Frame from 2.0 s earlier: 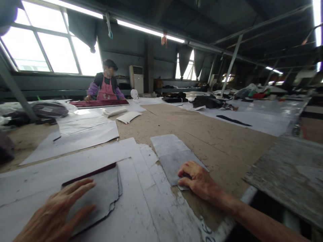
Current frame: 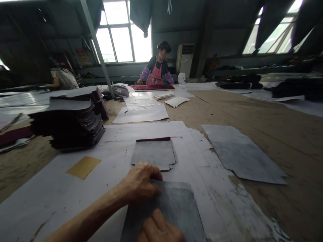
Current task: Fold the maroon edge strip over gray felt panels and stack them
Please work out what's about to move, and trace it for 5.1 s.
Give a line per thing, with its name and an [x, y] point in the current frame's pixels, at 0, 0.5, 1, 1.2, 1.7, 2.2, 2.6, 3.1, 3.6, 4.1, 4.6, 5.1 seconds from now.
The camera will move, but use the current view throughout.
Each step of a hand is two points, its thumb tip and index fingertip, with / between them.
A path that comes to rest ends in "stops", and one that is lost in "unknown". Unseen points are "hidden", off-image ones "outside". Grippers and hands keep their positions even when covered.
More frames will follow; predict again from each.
gray felt panel with maroon edge: [169, 212] [162, 223] [161, 218] [161, 217] [164, 213] [165, 212] [165, 214] [153, 217] [146, 215] [136, 207] [134, 206] [132, 208]
left hand: [159, 189]/[164, 183] [157, 186]/[163, 188] [151, 190]/[163, 192] [150, 190]/[163, 192] [150, 188]/[164, 192] [151, 188]/[164, 192] [149, 188]/[163, 193] [148, 188]/[160, 191] [136, 190]/[148, 189] [126, 195]/[141, 187] [127, 210]/[136, 203] [125, 213]/[135, 207]

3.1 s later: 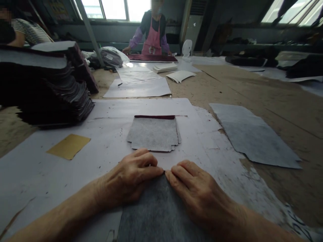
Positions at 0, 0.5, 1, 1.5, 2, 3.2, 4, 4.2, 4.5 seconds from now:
gray felt panel with maroon edge: [159, 212] [154, 211] [147, 204] [149, 201] [148, 202] [163, 216] [174, 201] [176, 203] [178, 213]
left hand: [149, 173]/[164, 175] [135, 175]/[150, 173] [123, 181]/[141, 173] [124, 199]/[136, 188] [123, 203]/[135, 193] [121, 209]/[140, 193] [150, 178]/[149, 179] [154, 176]/[156, 169] [176, 172]/[186, 170]
right hand: [175, 182]/[166, 182] [177, 183]/[158, 175] [154, 180]/[146, 182] [158, 179]/[135, 167] [157, 180]/[130, 168] [173, 175]/[170, 170] [191, 168]/[191, 169] [192, 169]/[192, 173] [210, 182]/[201, 188]

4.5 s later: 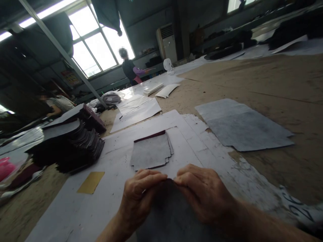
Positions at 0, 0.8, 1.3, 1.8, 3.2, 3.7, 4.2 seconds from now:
gray felt panel with maroon edge: [169, 216] [162, 222] [162, 212] [162, 207] [147, 151] [152, 151] [152, 151]
left hand: [161, 181]/[170, 178] [163, 193]/[171, 185] [166, 180]/[170, 181] [168, 176]/[171, 180] [143, 142]/[139, 133] [156, 154]/[154, 141] [156, 151]/[152, 136]
right hand: [182, 183]/[176, 189] [179, 194]/[171, 199] [177, 184]/[175, 189] [176, 179]/[177, 186] [164, 134]/[169, 136] [181, 132]/[183, 132] [231, 136]/[234, 137]

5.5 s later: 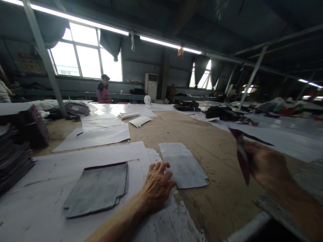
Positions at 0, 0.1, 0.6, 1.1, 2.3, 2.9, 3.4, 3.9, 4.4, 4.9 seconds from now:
gray felt panel with maroon edge: [242, 155] [211, 170] outside outside outside [110, 238] outside outside outside outside
left hand: [175, 181]/[175, 178] [165, 173]/[168, 176] [105, 226]/[116, 219] [103, 223]/[118, 224] [101, 231]/[119, 222] [106, 232]/[116, 230] unknown
right hand: [233, 142]/[227, 148] [210, 163]/[209, 169] outside [138, 209]/[131, 214] [151, 209]/[144, 195] [122, 222]/[117, 225] outside/[113, 239] [114, 238]/[105, 231] [103, 235]/[88, 234] [105, 235]/[78, 234]

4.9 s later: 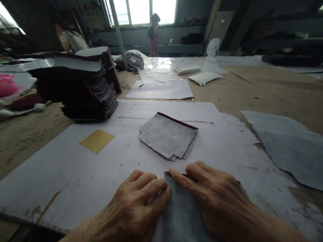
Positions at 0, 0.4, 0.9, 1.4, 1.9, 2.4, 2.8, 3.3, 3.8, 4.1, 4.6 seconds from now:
gray felt panel with maroon edge: [189, 215] [187, 212] [194, 223] [202, 230] [183, 219] [178, 190] [169, 139] [167, 138] [177, 141] stops
gray felt panel with maroon edge: [290, 148] [290, 148] [290, 148] [290, 148] [290, 148] [290, 148] [290, 148] [290, 148] [290, 148] [290, 148] [301, 155]
left hand: [160, 205]/[174, 193] [159, 208]/[174, 194] [158, 211]/[173, 198] [155, 184]/[162, 164] [169, 181]/[172, 188] [152, 156]/[152, 164] [162, 109]/[158, 112] [161, 114]/[160, 115] [168, 127]/[171, 115] [175, 138]/[179, 123] [234, 154]/[231, 135]
right hand: [196, 187]/[170, 173] [194, 185]/[168, 173] [198, 182]/[170, 174] [199, 180]/[199, 185] [196, 190]/[194, 195] [198, 173]/[212, 190] [191, 124]/[189, 128] [185, 126]/[188, 125] [184, 121]/[184, 117] [223, 124]/[221, 120] [286, 158]/[287, 159]

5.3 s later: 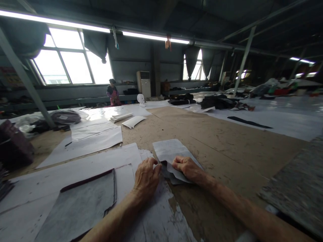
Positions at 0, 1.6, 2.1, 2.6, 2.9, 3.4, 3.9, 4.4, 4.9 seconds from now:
gray felt panel with maroon edge: [179, 163] [189, 179] [227, 173] [200, 199] [199, 199] [191, 213] [179, 235] outside outside
stack of flat gray felt panels: [175, 158] [184, 178] [214, 169] [192, 194] [189, 195] stops
left hand: [160, 163]/[159, 163] [157, 147]/[155, 149] [184, 132]/[187, 136] [154, 159]/[154, 157] outside outside/[187, 227] [116, 209]/[135, 217] outside/[70, 239] outside
right hand: [170, 163]/[173, 167] [192, 183]/[199, 190] [234, 160]/[242, 171] [199, 212]/[204, 222] [197, 208]/[206, 216] unknown

